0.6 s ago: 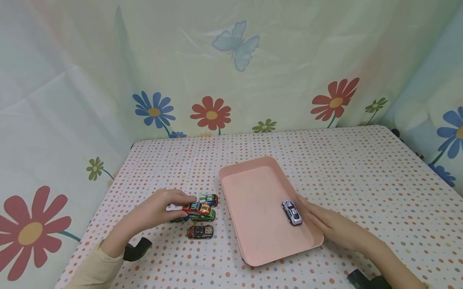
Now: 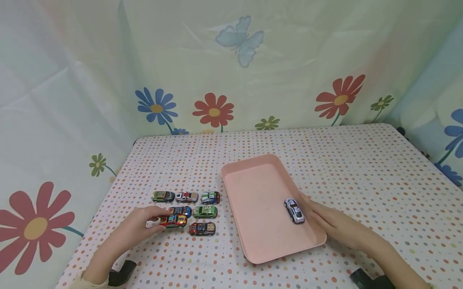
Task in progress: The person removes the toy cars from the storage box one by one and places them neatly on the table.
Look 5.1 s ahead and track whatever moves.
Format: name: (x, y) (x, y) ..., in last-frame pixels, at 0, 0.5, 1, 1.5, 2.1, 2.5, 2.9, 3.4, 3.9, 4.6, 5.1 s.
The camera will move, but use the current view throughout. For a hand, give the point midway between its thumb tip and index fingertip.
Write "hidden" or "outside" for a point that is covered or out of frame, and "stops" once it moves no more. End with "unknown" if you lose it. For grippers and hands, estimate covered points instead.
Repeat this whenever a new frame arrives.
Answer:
white and blue toy car: (294, 210) (294, 210) (294, 210) (294, 210) (294, 210) (294, 210) (295, 213) (292, 215) (292, 215) (276, 200) (246, 193)
left hand: (179, 221) (180, 226) (181, 227) (209, 203) (272, 196) (307, 206) (305, 212) (301, 210) (298, 211) (284, 200) (254, 193)

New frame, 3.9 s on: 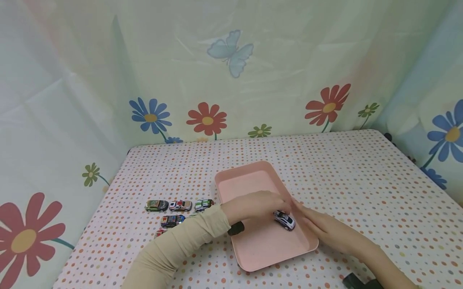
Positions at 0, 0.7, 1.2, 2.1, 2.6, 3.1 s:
white and blue toy car: (284, 220) (269, 205) (239, 199) (167, 207) (147, 217) (149, 219)
left hand: (291, 216) (276, 205) (246, 199) (174, 207) (153, 217) (155, 218)

